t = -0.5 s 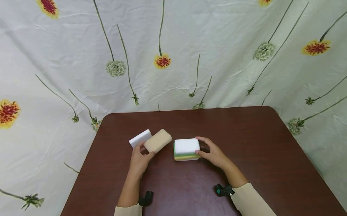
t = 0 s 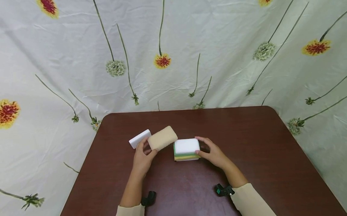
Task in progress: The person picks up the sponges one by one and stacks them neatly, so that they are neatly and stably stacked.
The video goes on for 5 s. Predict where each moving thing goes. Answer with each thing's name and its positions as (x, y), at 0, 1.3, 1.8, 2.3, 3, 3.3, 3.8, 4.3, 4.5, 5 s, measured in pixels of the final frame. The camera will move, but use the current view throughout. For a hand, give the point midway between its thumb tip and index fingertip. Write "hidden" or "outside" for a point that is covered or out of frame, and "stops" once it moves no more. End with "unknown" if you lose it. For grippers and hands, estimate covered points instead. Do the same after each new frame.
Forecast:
beige sponge: (162, 139) (185, 143) stops
left hand: (146, 142) (167, 143) (170, 143) (170, 143) (170, 144) (169, 143) (157, 138) (140, 135) (134, 135) (121, 135)

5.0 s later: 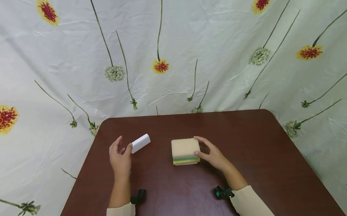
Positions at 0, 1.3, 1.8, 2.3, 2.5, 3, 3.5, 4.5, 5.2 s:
white sponge: (139, 144) (141, 144) (141, 144) (141, 142) (142, 141) (147, 138) (151, 137) (170, 141) (184, 144)
left hand: (120, 140) (127, 147) (127, 146) (126, 144) (127, 142) (130, 140) (134, 138) (151, 139) (166, 138)

